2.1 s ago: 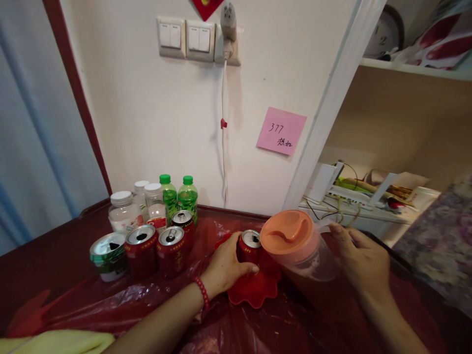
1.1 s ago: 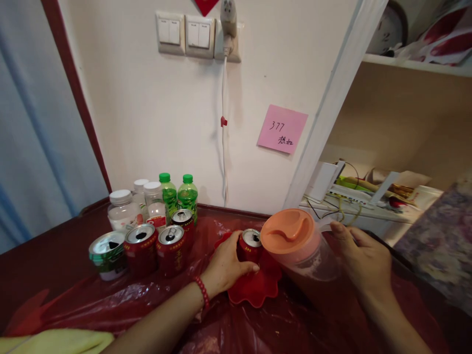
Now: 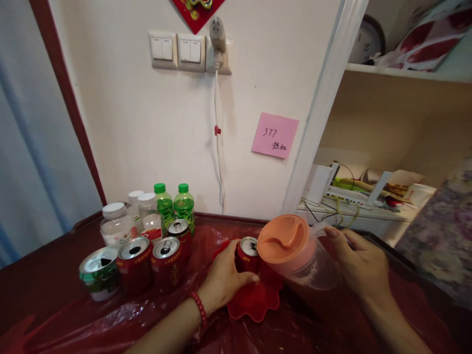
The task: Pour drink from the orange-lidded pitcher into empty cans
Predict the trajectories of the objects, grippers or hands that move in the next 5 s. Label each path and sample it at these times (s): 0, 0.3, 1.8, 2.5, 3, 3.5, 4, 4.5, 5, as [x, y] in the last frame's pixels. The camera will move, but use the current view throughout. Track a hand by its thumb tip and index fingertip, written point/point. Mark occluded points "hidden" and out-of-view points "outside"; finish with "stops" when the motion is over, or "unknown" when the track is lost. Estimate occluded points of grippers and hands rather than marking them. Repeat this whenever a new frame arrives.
orange-lidded clear pitcher: [302, 267] [304, 266] [303, 266] [303, 265] [303, 265] [302, 262] [311, 262] [323, 257] [318, 246]
left hand: [255, 280]/[249, 244] [255, 279]/[249, 241] [256, 279]/[250, 243] [256, 279]/[250, 244] [256, 279]/[250, 242] [257, 274]/[251, 241] [259, 270]/[248, 239] [259, 267]/[246, 238] [259, 264]/[244, 236]
right hand: [326, 227]/[333, 250] [326, 227]/[335, 251] [326, 227]/[337, 252] [325, 227]/[336, 251] [324, 227]/[335, 251] [324, 225]/[336, 250] [330, 223]/[344, 250] [361, 218]/[363, 246] [374, 224]/[361, 246]

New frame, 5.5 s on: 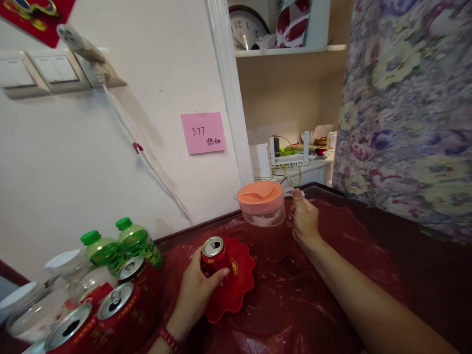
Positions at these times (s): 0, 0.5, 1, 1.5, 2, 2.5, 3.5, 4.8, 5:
orange-lidded clear pitcher: [266, 220] [269, 222] [270, 224] [270, 222] [270, 222] [270, 223] [268, 221] [276, 226] [277, 226]
left hand: [227, 265]/[211, 243] [226, 265]/[211, 244] [226, 266]/[212, 245] [227, 266]/[212, 244] [226, 266]/[212, 244] [226, 266]/[212, 244] [223, 264]/[210, 243] [228, 277]/[215, 248] [229, 278]/[215, 248]

